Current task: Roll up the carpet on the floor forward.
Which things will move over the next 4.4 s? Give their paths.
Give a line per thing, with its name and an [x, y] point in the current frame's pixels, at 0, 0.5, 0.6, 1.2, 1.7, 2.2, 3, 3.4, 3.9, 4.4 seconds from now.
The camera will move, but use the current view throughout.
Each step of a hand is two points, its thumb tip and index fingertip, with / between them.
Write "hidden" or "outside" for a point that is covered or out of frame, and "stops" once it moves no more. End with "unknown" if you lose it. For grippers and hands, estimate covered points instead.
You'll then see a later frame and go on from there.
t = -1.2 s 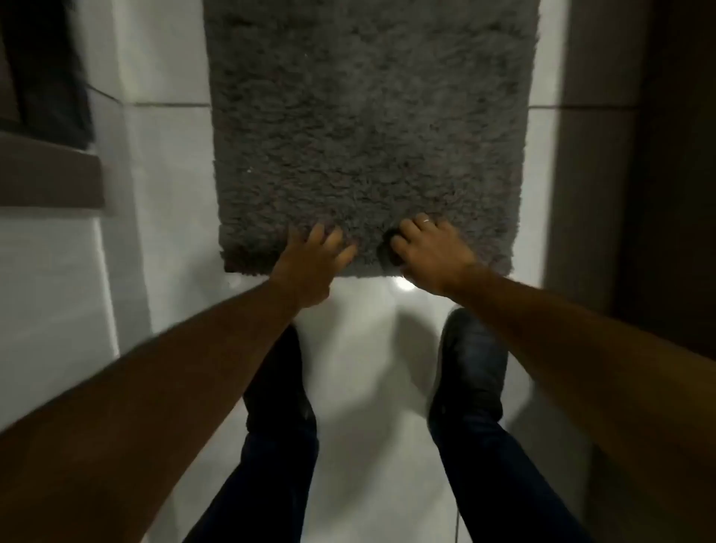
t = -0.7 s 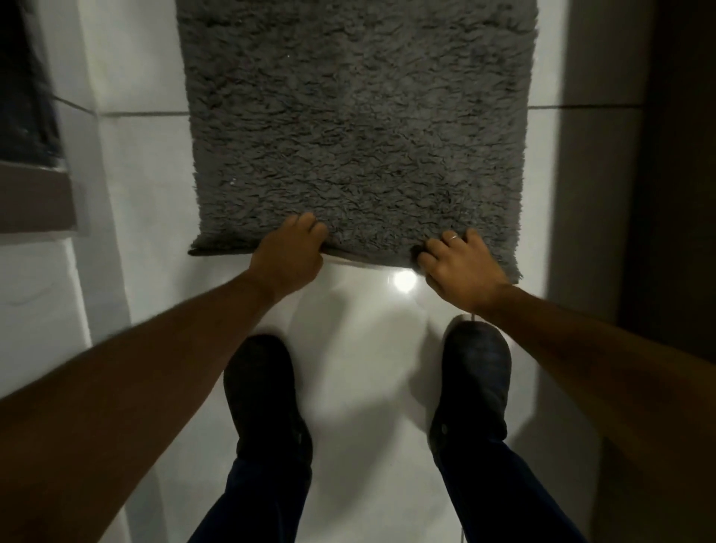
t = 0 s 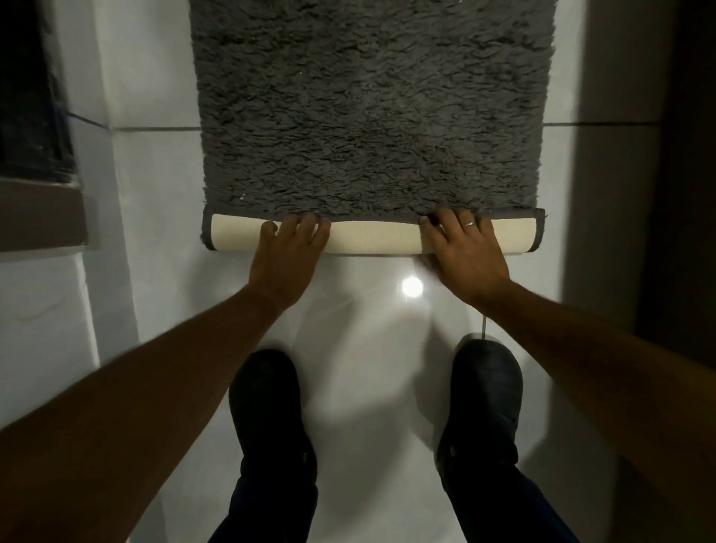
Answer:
gray shaggy carpet with cream backing: [373, 129] [368, 126] [368, 127] [367, 110] [367, 133] [367, 119] [367, 176] [365, 182] [363, 184] [361, 234]
left hand: [306, 254]/[316, 222] [308, 263]/[316, 244] [303, 262]/[313, 239] [307, 245]/[300, 177] [307, 293]/[307, 256] [328, 270]/[298, 185] [302, 305]/[301, 251] [296, 285]/[297, 235] [308, 276]/[300, 223] [311, 280]/[297, 212]
right hand: [431, 256]/[435, 222] [431, 258]/[433, 241] [436, 243]/[446, 222] [425, 239]/[444, 171] [438, 295]/[442, 250] [419, 222]/[453, 167] [433, 305]/[438, 248] [422, 255]/[446, 206] [434, 268]/[447, 208] [416, 250]/[437, 192]

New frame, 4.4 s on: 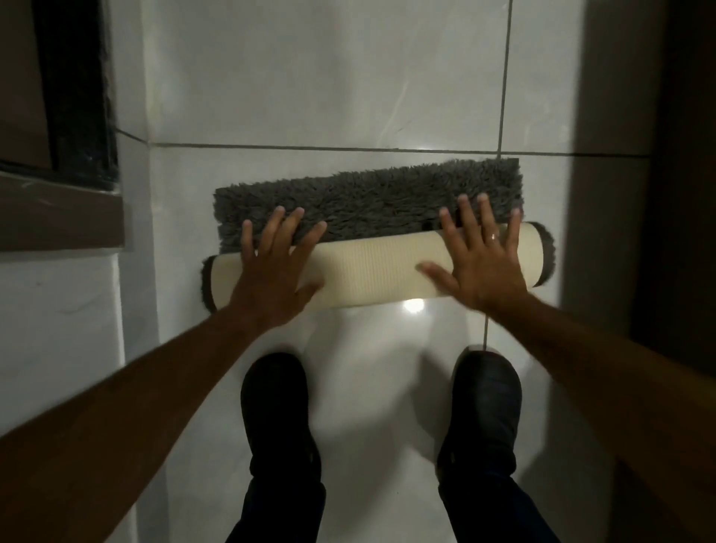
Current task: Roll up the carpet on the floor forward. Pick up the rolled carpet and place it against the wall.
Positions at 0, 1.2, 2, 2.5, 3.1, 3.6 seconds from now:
gray shaggy carpet with cream backing: [375, 246] [376, 218] hidden hidden hidden hidden
left hand: [327, 286]/[317, 224] [336, 261]/[316, 184] unknown
right hand: [425, 263]/[445, 211] [351, 242]/[350, 192] unknown

